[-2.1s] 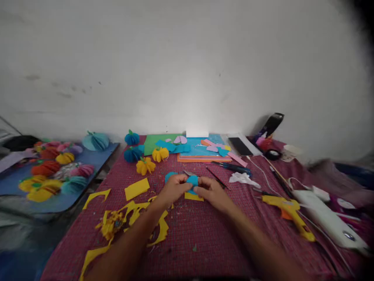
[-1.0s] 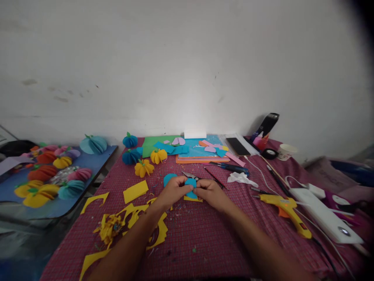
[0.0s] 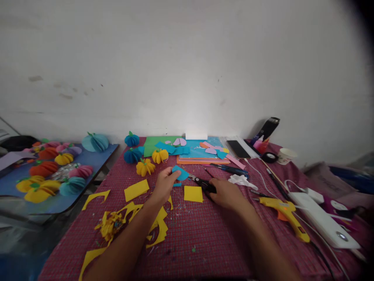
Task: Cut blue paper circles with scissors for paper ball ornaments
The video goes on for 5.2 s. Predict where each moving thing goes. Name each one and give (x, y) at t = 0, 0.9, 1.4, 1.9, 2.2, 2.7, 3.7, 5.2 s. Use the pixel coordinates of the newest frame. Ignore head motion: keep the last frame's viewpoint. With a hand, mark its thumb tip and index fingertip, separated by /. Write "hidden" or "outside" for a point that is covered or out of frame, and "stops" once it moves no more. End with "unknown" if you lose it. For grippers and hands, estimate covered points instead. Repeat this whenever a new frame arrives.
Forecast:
black-handled scissors: (196, 175) (202, 171) (187, 185) (184, 186) (184, 186) (185, 186) (189, 186) (208, 179)
rounded blue paper cutout: (181, 173) (172, 168) (169, 166) (169, 167) (169, 167) (169, 167) (169, 167) (186, 174)
left hand: (181, 172)/(180, 174) (171, 165)/(171, 166) (169, 164)/(168, 165) (169, 165)/(167, 166) (169, 165)/(167, 167) (169, 165)/(168, 168) (170, 165)/(169, 166) (185, 173)/(184, 173)

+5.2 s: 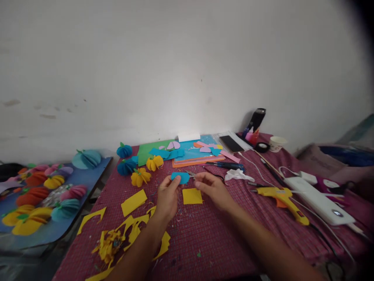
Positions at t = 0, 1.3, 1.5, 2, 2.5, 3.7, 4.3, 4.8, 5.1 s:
black-handled scissors: (202, 177) (202, 177) (202, 177) (201, 180) (196, 181) (193, 190) stops
rounded blue paper cutout: (181, 178) (184, 184) (181, 182) (177, 178) (175, 182) (174, 184) stops
left hand: (179, 177)/(179, 177) (184, 180)/(182, 186) (180, 177)/(179, 182) (175, 175)/(174, 178) (175, 177)/(173, 181) (176, 179)/(172, 183) stops
right hand: (197, 182)/(196, 181) (210, 178)/(210, 180) (213, 182)/(213, 183) (210, 188)/(207, 179) (202, 185)/(199, 187) (200, 197)/(194, 193) stops

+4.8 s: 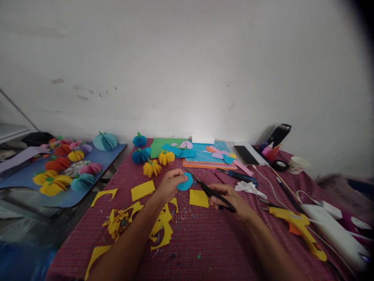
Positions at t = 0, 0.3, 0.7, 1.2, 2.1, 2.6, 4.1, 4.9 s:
black-handled scissors: (209, 191) (208, 191) (208, 192) (208, 192) (211, 186) (200, 190) (226, 181) (226, 181)
rounded blue paper cutout: (186, 182) (185, 182) (186, 182) (186, 182) (183, 176) (180, 171) (196, 181) (203, 185)
left hand: (188, 177)/(182, 180) (188, 177)/(182, 181) (188, 177)/(182, 181) (188, 178)/(182, 180) (185, 172)/(181, 175) (180, 167)/(179, 171) (194, 178)/(194, 181) (198, 182)/(198, 185)
right hand: (211, 199)/(204, 193) (211, 200)/(204, 193) (211, 199)/(204, 194) (211, 199)/(203, 194) (214, 193)/(208, 191) (204, 195)/(201, 197) (201, 188)/(200, 187) (208, 185)/(210, 193)

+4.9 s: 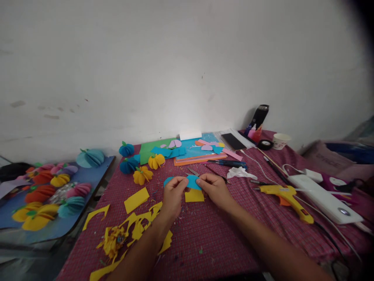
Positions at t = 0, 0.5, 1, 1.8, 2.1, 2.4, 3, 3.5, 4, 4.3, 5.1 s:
right hand: (198, 181)/(201, 188) (197, 182)/(201, 189) (195, 184)/(198, 192) (193, 187)/(197, 191) (194, 188)/(197, 189) (194, 190)/(196, 174) (195, 188)/(194, 182) (197, 188)/(195, 182) (197, 187)/(195, 181) (195, 186)/(196, 177) (194, 184)/(196, 191)

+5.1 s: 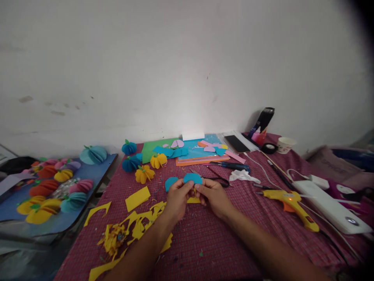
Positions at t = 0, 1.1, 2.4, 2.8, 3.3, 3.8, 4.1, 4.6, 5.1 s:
black-handled scissors: (210, 180) (207, 181) (201, 188) (201, 189) (200, 189) (201, 190) stops
rounded blue paper cutout: (193, 180) (185, 181) (183, 184) (182, 185) (182, 186) (183, 186) (183, 187) (182, 188) (181, 189)
left hand: (193, 182)/(193, 185) (186, 181)/(186, 182) (183, 184)/(181, 184) (183, 185)/(180, 185) (183, 185)/(181, 185) (183, 186)/(181, 187) (183, 186)/(181, 187) (181, 188)/(180, 187) (181, 189)/(181, 189)
right hand: (197, 185)/(198, 192) (214, 187)/(209, 181) (209, 194)/(201, 188) (209, 194)/(202, 188) (209, 195)/(202, 190) (210, 195)/(202, 190) (210, 195)/(203, 191) (211, 197)/(203, 192) (215, 195)/(205, 190)

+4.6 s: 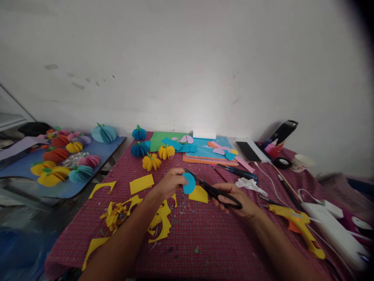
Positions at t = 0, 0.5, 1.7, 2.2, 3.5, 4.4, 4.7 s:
black-handled scissors: (211, 190) (213, 191) (217, 186) (217, 182) (237, 187) stops
rounded blue paper cutout: (189, 183) (189, 184) (188, 184) (193, 176) (200, 174) (208, 171) (204, 173)
left hand: (188, 183)/(187, 181) (188, 184)/(188, 183) (188, 184)/(187, 184) (193, 176)/(193, 177) (197, 177)/(195, 178) (188, 169)/(185, 172) (194, 174)/(191, 177)
right hand: (217, 198)/(209, 192) (222, 197)/(211, 190) (219, 194)/(212, 186) (221, 192)/(219, 184) (203, 177)/(207, 184) (214, 170)/(214, 177) (211, 172)/(212, 179)

